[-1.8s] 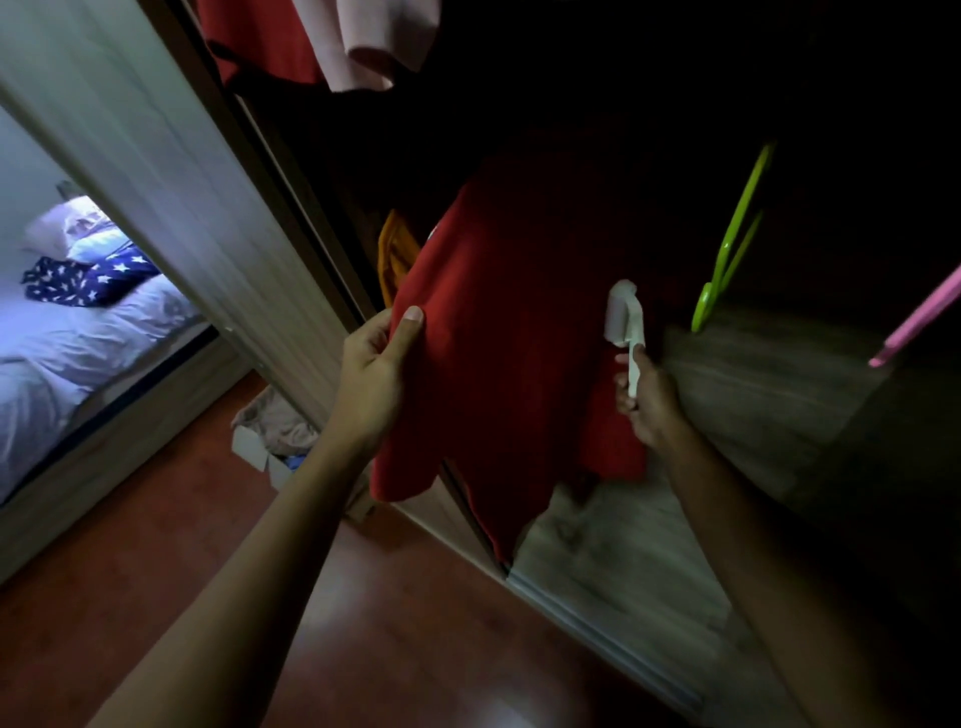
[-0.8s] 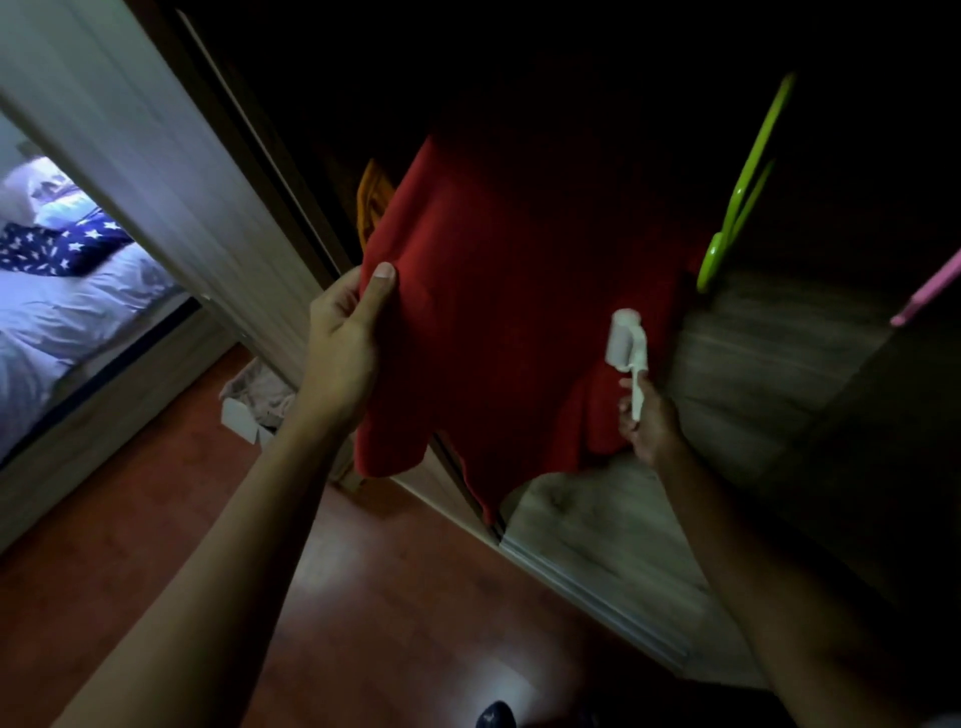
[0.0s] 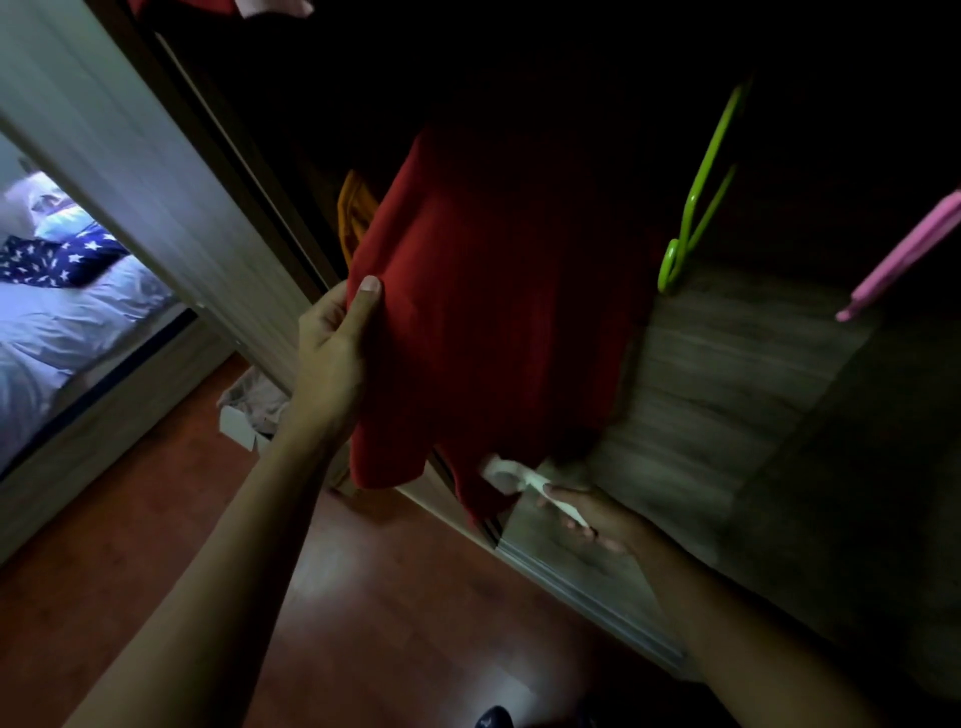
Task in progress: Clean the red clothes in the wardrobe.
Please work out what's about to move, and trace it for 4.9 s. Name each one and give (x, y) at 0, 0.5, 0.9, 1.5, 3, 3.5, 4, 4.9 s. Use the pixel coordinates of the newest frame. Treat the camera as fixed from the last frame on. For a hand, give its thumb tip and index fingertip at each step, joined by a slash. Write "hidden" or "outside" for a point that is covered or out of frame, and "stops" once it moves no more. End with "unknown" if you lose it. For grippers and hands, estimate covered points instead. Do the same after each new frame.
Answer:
white lint roller: (526, 479) (566, 254) (515, 375) (563, 250) (557, 383) (546, 359) (548, 333) outside
plain red shirt: (503, 285) (502, 304) (529, 284) (513, 306) (519, 301) (533, 294) (549, 287) (625, 436)
left hand: (371, 283)/(402, 296) (399, 289)/(429, 297) (419, 295)/(448, 305) (427, 300)/(456, 314) (432, 304)/(462, 316) (442, 307)/(472, 320) (472, 311)/(496, 334) outside
right hand: (549, 485)/(540, 506) (586, 310)/(576, 319) (540, 415)/(536, 406) (575, 309)/(563, 322) (573, 406)/(569, 408) (562, 393)/(554, 387) (562, 372)/(555, 360) outside

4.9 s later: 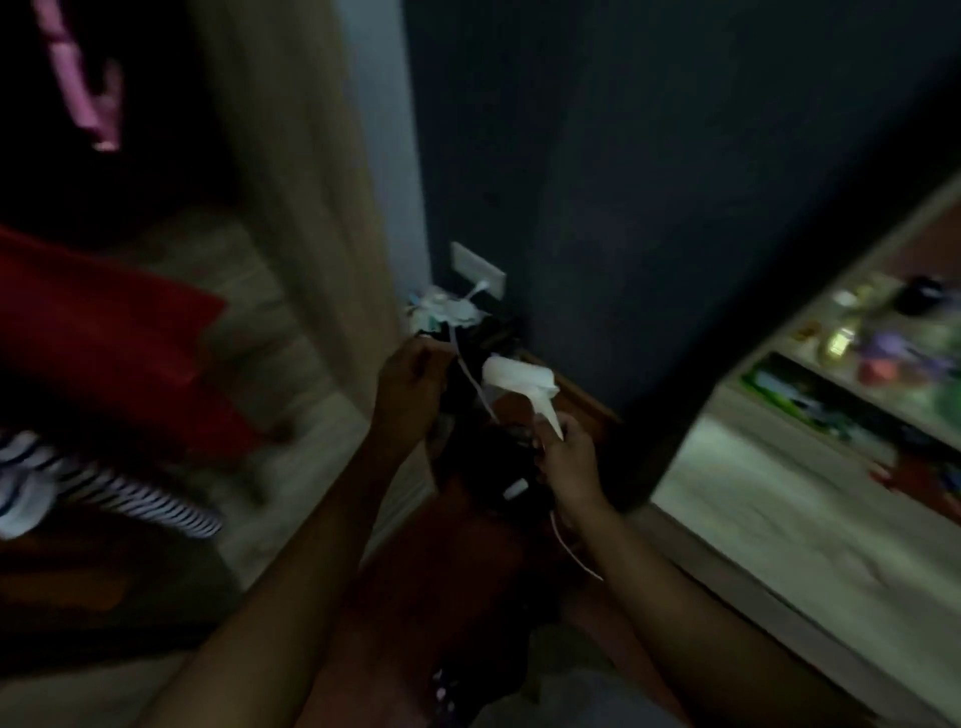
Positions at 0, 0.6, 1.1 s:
white lint roller: (530, 389) (834, 486) (834, 474)
left hand: (441, 357)/(451, 364) (770, 473)/(748, 466) (756, 483)/(746, 448)
right hand: (538, 415)/(533, 421) (818, 498)/(819, 508) (817, 495)/(821, 502)

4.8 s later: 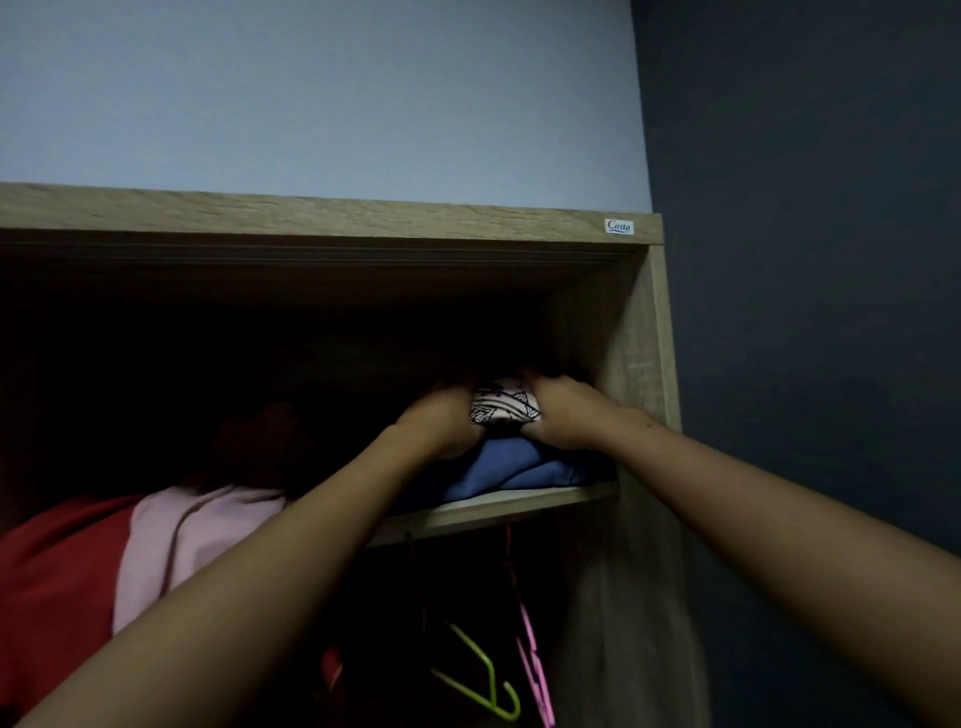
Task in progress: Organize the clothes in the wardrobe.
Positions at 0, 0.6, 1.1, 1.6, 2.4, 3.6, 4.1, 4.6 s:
black and white patterned shorts: (505, 402) (488, 419) (510, 419) (501, 417) stops
pink polo shirt: (188, 540) (188, 540) (139, 559) (137, 600) outside outside hidden hidden
left hand: (483, 422)/(479, 392) (464, 439)/(455, 410) (373, 461)/(343, 430) (215, 450)/(212, 451) (184, 432)/(169, 485) (180, 559)/(183, 556) (237, 610)/(263, 514) (303, 652)/(299, 656)
right hand: (511, 424)/(515, 383) (504, 428)/(508, 412) (438, 422)/(439, 401) (337, 453)/(348, 444) (282, 524)/(248, 474) (326, 514)/(322, 502) (338, 523)/(323, 524) (347, 611)/(354, 619)

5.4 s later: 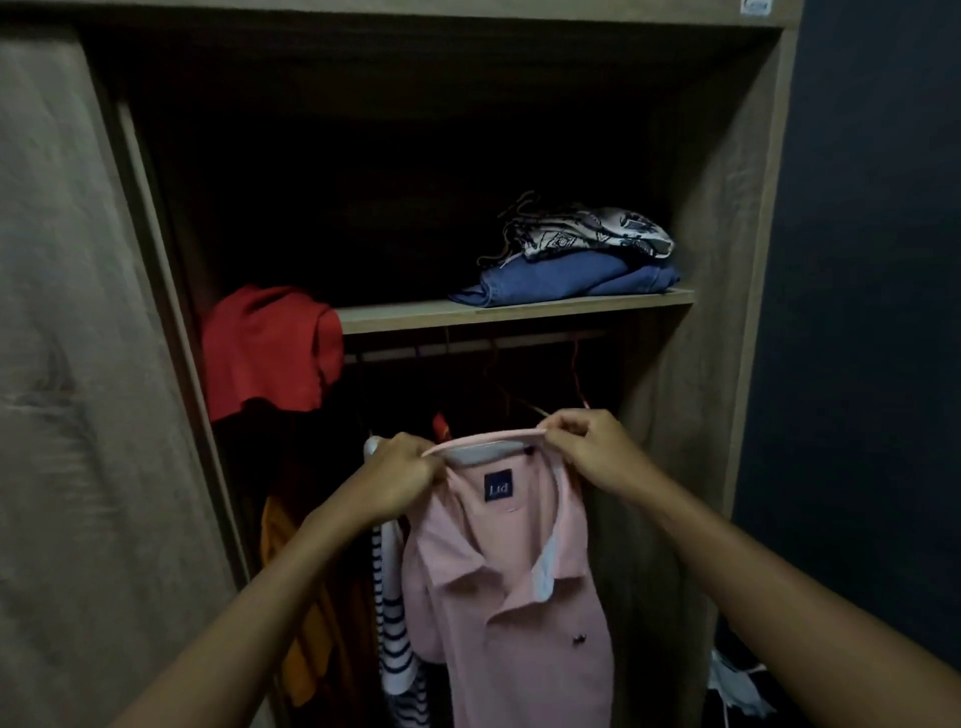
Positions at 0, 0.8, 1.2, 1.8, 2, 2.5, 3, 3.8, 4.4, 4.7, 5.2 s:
pink polo shirt: (518, 600) (442, 554) (459, 575) (498, 661) (528, 675) (722, 713) (690, 696) (728, 722) outside outside outside
green plastic hanger: (526, 402) (519, 406) (527, 423) (632, 517) (786, 451) (951, 403) (783, 524) (870, 578) (868, 558) (862, 542) (870, 558)
left hand: (438, 461)/(434, 485) (429, 423)/(420, 447) (439, 428)/(432, 456) (484, 433)/(476, 464) (500, 429)/(487, 462) (639, 404)/(589, 431) (459, 527)/(477, 503) (558, 469)/(552, 488) (615, 514)/(556, 520) (573, 466)/(533, 472) (631, 505)/(568, 501)
right hand: (544, 433)/(532, 440) (530, 406)/(543, 412) (548, 453)/(560, 466) (623, 525)/(609, 542) (706, 470)/(687, 487) (739, 438)/(717, 447) (718, 506)/(725, 507) (682, 403)/(679, 406) (656, 365)/(665, 382) (669, 348)/(675, 366) (669, 356)/(676, 375)

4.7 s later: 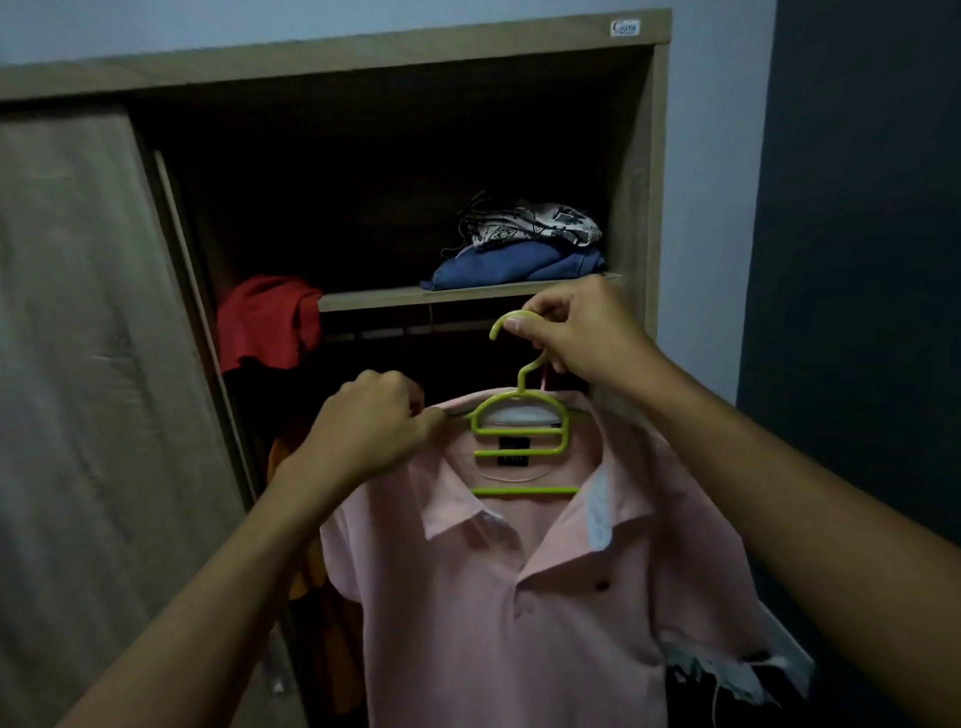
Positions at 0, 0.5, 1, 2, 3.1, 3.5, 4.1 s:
pink polo shirt: (518, 600) (509, 596) (505, 608) (555, 548) (478, 484) (445, 467) (445, 467)
green plastic hanger: (520, 432) (508, 433) (478, 446) (479, 394) (460, 343) hidden hidden
red polo shirt with white trim: (269, 321) (269, 321) (269, 321) (269, 321) (269, 321) (279, 329) (332, 352)
left hand: (442, 406)/(420, 412) (484, 438)/(443, 434) (455, 446)/(442, 450) (444, 409)/(425, 426) (420, 385)/(398, 390) (314, 274)/(262, 259) (356, 338)/(345, 329)
right hand: (506, 317)/(517, 332) (499, 322)/(510, 337) (552, 419)/(601, 441) (513, 417)/(523, 437) (469, 376)/(474, 397) (421, 337)/(417, 362) (390, 280)/(390, 298)

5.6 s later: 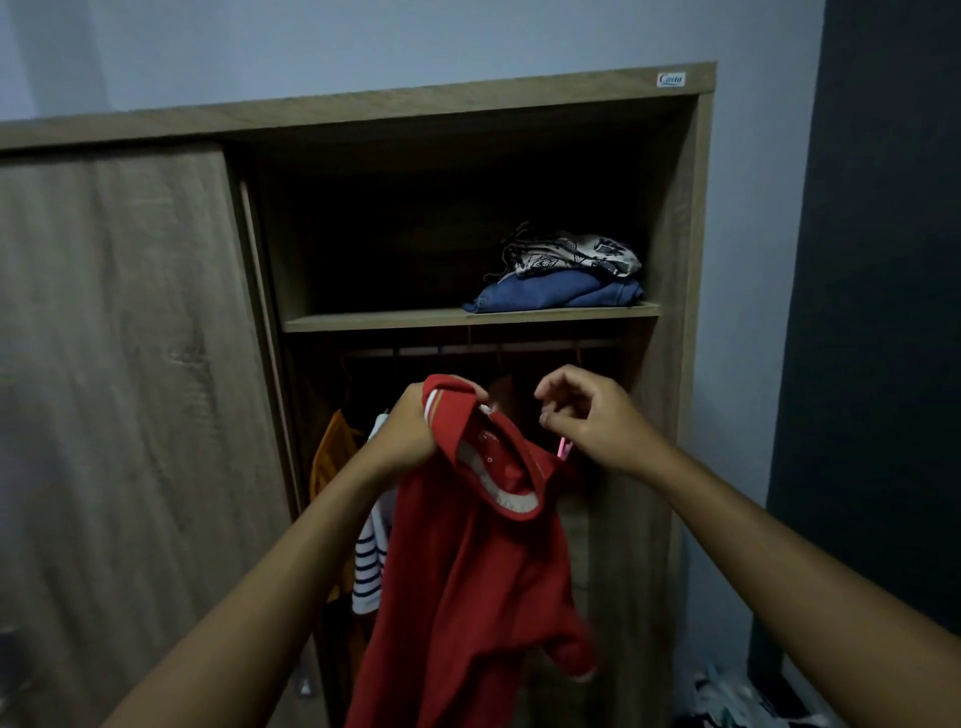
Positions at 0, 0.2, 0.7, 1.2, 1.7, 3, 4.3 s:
red polo shirt with white trim: (473, 563) (482, 565) (490, 549) (590, 575) (570, 573) (496, 511) (552, 543)
pink plastic hanger: (565, 446) (565, 446) (565, 446) (565, 446) (565, 446) (574, 440) (558, 343)
left hand: (471, 417)/(482, 399) (470, 407)/(470, 414) (528, 405)/(535, 423) (556, 455)/(548, 427) (477, 438)/(500, 452) (483, 389)/(482, 404) (502, 314)/(517, 295)
right hand: (544, 417)/(538, 400) (524, 421)/(514, 375) (530, 378)/(521, 367) (563, 387)/(586, 402) (602, 421)/(593, 416) (558, 434)/(563, 424) (596, 365)/(598, 382)

